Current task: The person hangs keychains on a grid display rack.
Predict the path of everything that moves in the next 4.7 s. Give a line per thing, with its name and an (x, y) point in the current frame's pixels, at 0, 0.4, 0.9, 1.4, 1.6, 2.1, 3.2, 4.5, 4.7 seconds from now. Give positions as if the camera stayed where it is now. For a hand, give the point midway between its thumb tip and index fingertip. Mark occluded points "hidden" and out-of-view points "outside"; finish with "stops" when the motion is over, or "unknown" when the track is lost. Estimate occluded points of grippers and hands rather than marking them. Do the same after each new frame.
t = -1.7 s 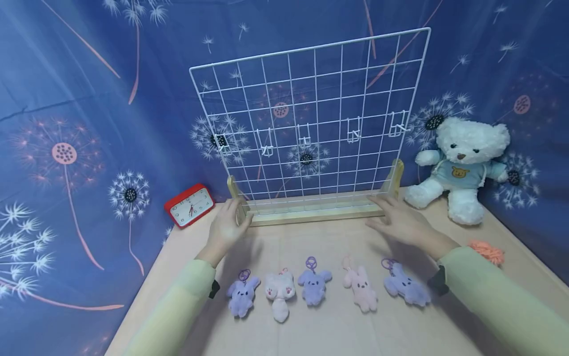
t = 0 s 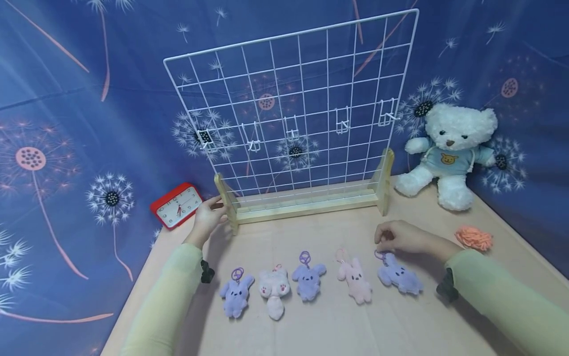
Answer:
purple plush bunny keychain: (399, 276) (400, 276) (400, 277) (400, 277) (399, 278) (389, 266) (384, 210) (391, 158) (391, 156)
right hand: (384, 249) (385, 255) (387, 254) (390, 250) (393, 247) (395, 235) (399, 184) (411, 123) (413, 120)

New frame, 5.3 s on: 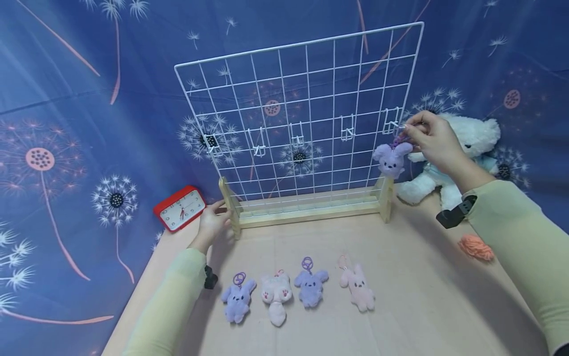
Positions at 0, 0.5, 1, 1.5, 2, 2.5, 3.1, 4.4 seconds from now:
right hand: (412, 125) (405, 122) (403, 121) (404, 122) (410, 122) (417, 137) (370, 196) (345, 254)

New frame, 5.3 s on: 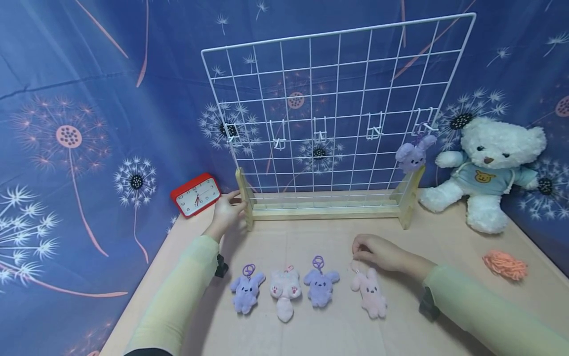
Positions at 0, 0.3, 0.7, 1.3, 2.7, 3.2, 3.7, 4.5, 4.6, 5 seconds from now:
pink plush bunny keychain: (370, 293) (370, 294) (369, 292) (368, 279) (363, 236) (366, 220) (365, 206) (372, 187) (371, 184) (375, 173)
right hand: (361, 258) (362, 254) (361, 253) (366, 243) (368, 207) (373, 190) (373, 177) (384, 150) (384, 147) (389, 132)

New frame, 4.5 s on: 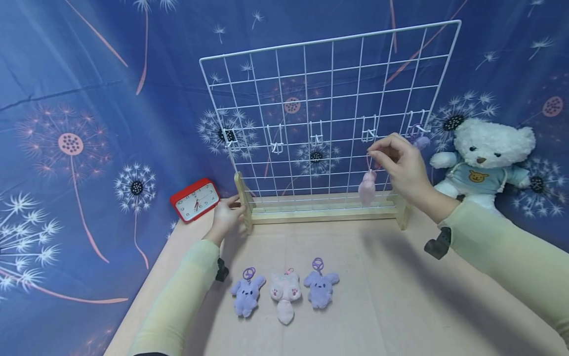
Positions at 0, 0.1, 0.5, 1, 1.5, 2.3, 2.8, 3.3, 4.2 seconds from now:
pink plush bunny keychain: (367, 188) (366, 185) (370, 174) (372, 168) (369, 169) (364, 167) stops
right hand: (378, 152) (378, 149) (382, 134) (385, 126) (384, 130) (381, 128) (382, 127) (391, 132) (358, 185)

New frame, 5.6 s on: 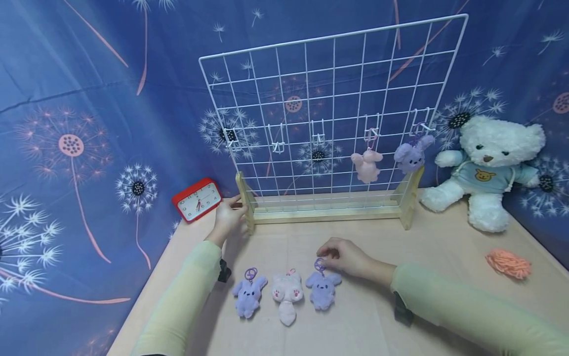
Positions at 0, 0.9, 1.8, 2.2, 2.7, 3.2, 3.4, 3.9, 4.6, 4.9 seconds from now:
purple plush bunny keychain: (323, 289) (323, 288) (322, 286) (322, 277) (321, 255) (319, 240) (318, 232) (320, 211) (312, 188) (314, 178)
right hand: (325, 262) (327, 265) (329, 256) (329, 248) (329, 233) (326, 217) (327, 208) (330, 184) (325, 155) (328, 144)

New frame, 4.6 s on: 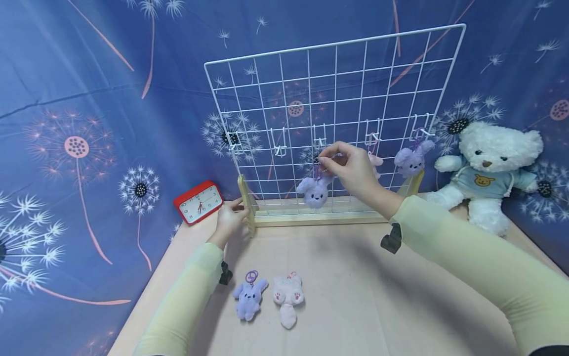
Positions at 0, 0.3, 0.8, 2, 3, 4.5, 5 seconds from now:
purple plush bunny keychain: (314, 191) (315, 181) (318, 176) (318, 170) stops
right hand: (326, 158) (329, 147) (331, 143) (329, 138) (328, 165) (297, 267) (294, 275)

